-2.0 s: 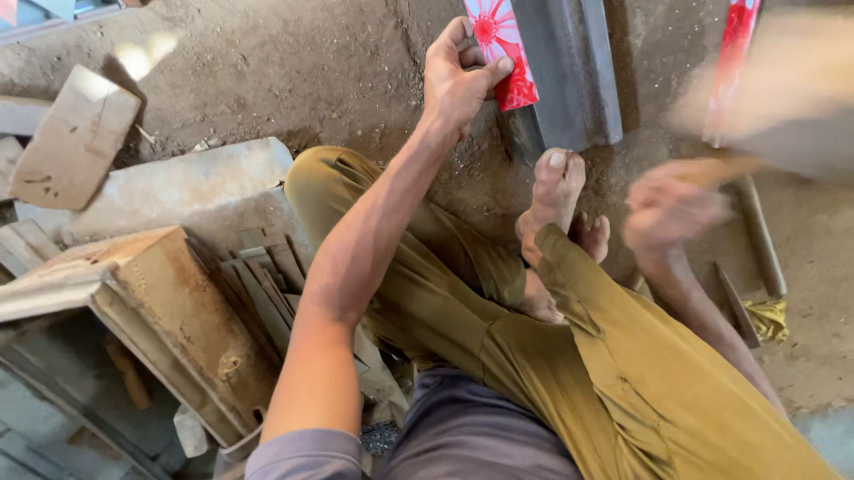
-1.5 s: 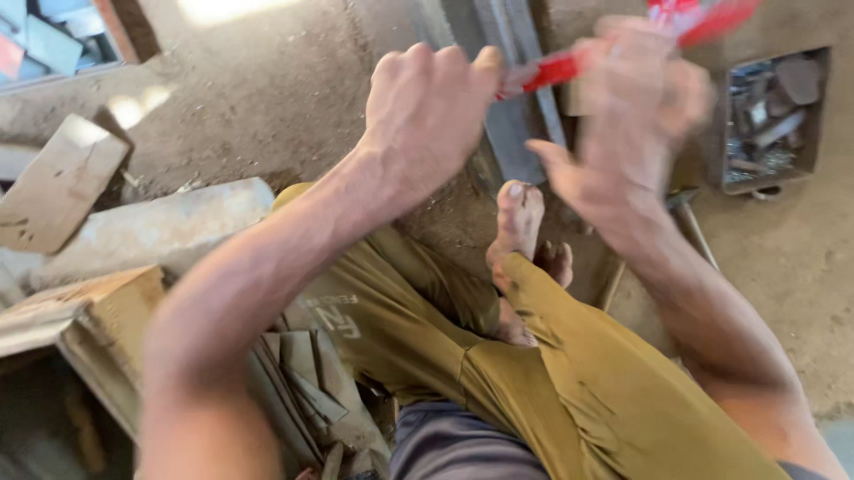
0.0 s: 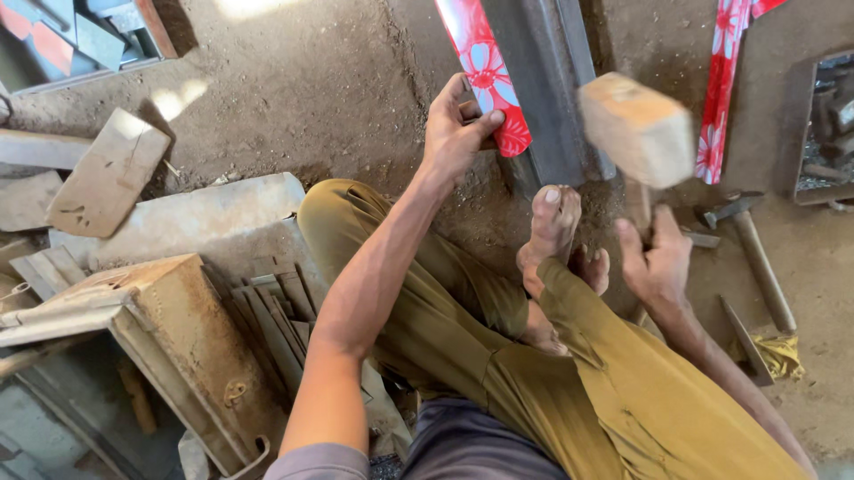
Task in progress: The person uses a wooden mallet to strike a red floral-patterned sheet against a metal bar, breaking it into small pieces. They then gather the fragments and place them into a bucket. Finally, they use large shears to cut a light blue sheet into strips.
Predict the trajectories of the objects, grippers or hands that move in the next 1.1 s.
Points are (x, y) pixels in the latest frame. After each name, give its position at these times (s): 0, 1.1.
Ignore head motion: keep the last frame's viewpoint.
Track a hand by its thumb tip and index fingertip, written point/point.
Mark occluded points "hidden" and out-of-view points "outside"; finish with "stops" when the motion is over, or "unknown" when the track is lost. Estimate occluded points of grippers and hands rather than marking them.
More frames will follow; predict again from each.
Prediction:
wooden mallet: (638, 136) (679, 142)
red floral metal strip with light blue back: (482, 64) (495, 78)
left hand: (499, 111)/(492, 79) (532, 158)/(511, 123)
right hand: (638, 213)/(656, 214) (612, 158)/(609, 159)

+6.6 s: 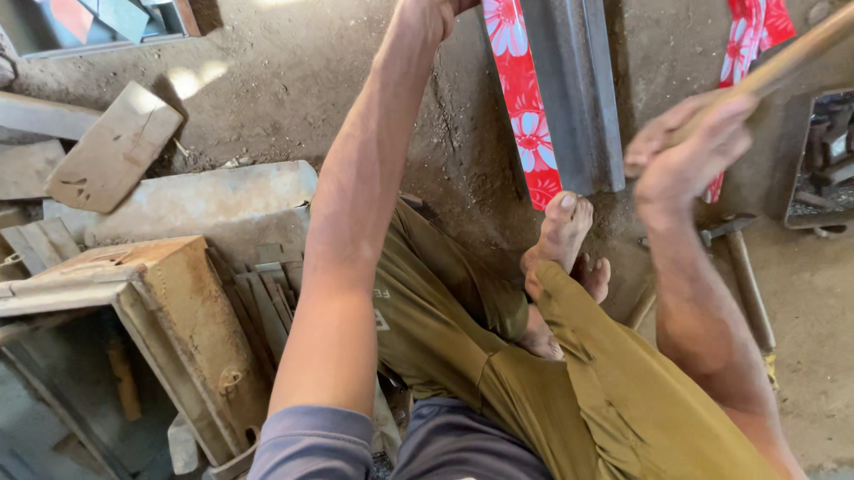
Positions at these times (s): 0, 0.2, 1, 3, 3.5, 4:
wooden mallet: (801, 53) outside (769, 114) (662, 56) (709, 75) (772, 197)
red floral metal strip with light blue back: hidden hidden (514, 72) hidden hidden (538, 65)
right hand: (683, 86)/(654, 126) (656, 92)/(641, 134) (656, 189)/(648, 201) (630, 175)/(651, 160) (660, 235)/(647, 232) (671, 252)/(659, 261)

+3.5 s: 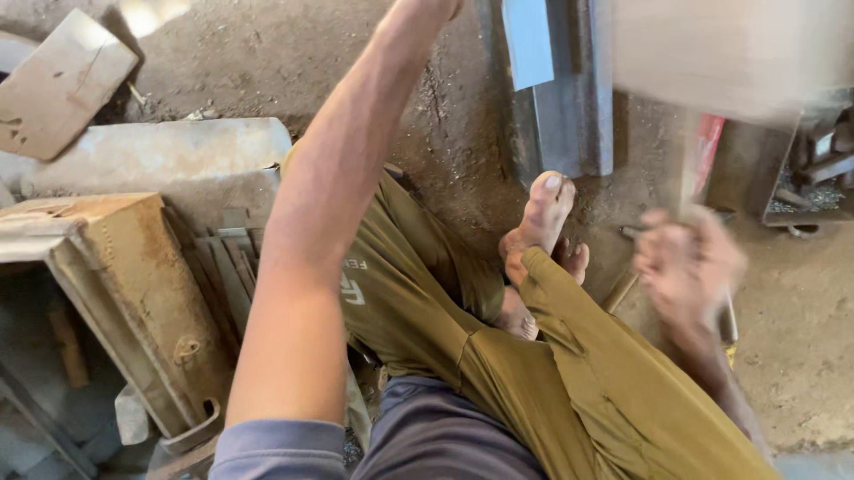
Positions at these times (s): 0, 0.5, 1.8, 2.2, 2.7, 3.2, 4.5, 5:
wooden mallet: (714, 60) (762, 192) outside outside outside outside (819, 94) (616, 116)
red floral metal strip with light blue back: hidden (538, 35) (533, 7) (539, 8) (540, 9) (541, 2) hidden hidden
right hand: (646, 224)/(633, 221) (655, 242)/(642, 250) outside outside (649, 44)/(665, 44) (648, 128)/(647, 127) (703, 210)/(691, 194) (628, 220)/(638, 220)

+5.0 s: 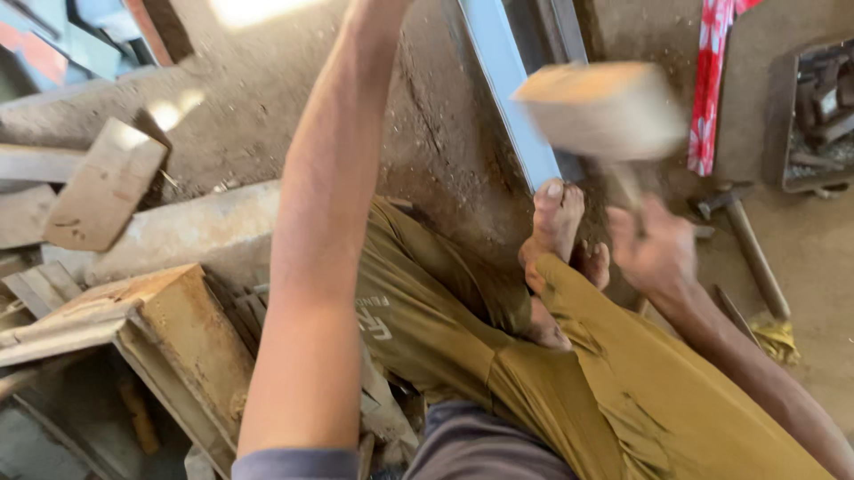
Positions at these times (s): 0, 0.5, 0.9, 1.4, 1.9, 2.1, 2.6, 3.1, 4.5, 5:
wooden mallet: (603, 113) (750, 136) (582, 141) (705, 129) (705, 129) (705, 129) (705, 129) (737, 55) (538, 20) outside
red floral metal strip with light blue back: hidden (510, 88) (489, 76) (576, 102) (612, 87) (630, 23) (365, 132) (390, 106) (393, 105) (397, 104)
right hand: (635, 213)/(647, 210) (683, 240)/(674, 240) (621, 230)/(639, 235) (552, 167)/(563, 129) (525, 95)/(532, 69) (557, 106)/(574, 73) (649, 178)/(704, 147) (663, 181)/(689, 142) (626, 148)/(642, 153) (688, 116)/(656, 138)

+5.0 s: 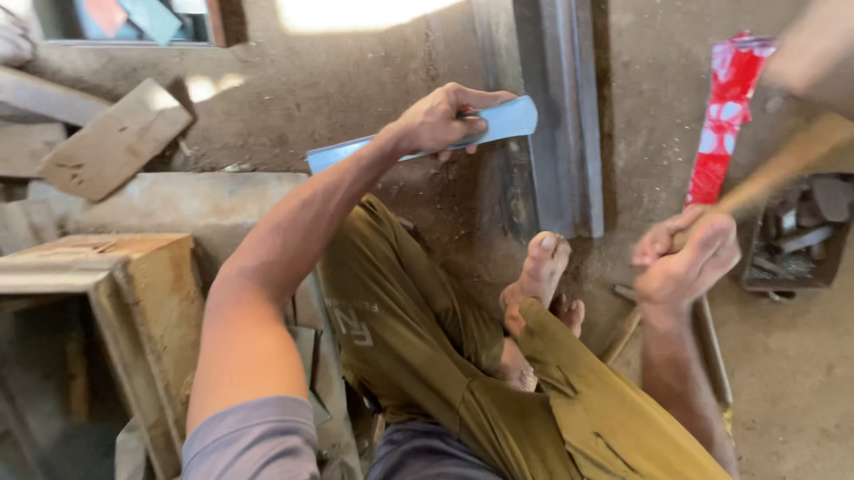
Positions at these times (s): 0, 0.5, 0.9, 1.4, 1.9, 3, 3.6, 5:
wooden mallet: (817, 73) (639, 71) (683, 123) (683, 123) (672, 128) (592, 123) (636, 35) (621, 75)
red floral metal strip with light blue back: (424, 137) (421, 134) (457, 225) (471, 123) (471, 122) (452, 123) (479, 113) (706, 145)
stack of red floral metal strips: (722, 131) (722, 131) (722, 131) (722, 131) (722, 131) (722, 131) (722, 131) (723, 188)
left hand: (482, 124)/(517, 91) (481, 119)/(516, 89) (525, 230)/(537, 218) (487, 124)/(509, 93) (483, 122)/(506, 92) (488, 122)/(507, 88) (496, 115)/(516, 87) (536, 159)/(544, 149)
right hand: (682, 212)/(649, 223) (629, 200)/(616, 218) (595, 206)/(587, 209) (593, 91)/(583, 101) (628, 210)/(664, 197) (601, 224)/(610, 229) (632, 184)/(628, 210) (713, 107)/(721, 102)

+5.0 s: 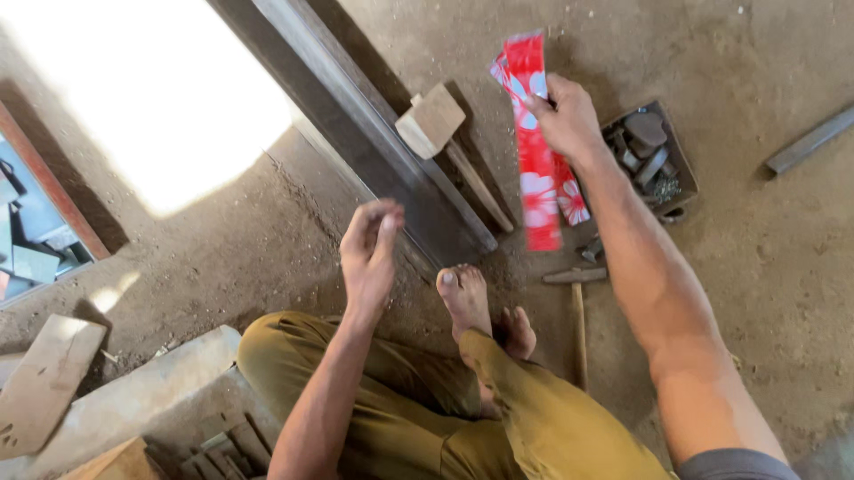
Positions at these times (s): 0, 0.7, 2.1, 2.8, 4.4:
stack of red floral metal strips: (558, 167) (495, 91) (709, 325) (780, 323) hidden
left hand: (397, 221)/(402, 209) (378, 249)/(380, 242) (420, 229)/(422, 195) (451, 305)/(447, 241) outside
right hand: (518, 112)/(521, 106) (496, 114)/(506, 65) (694, 277)/(697, 272) (762, 280)/(763, 271) outside

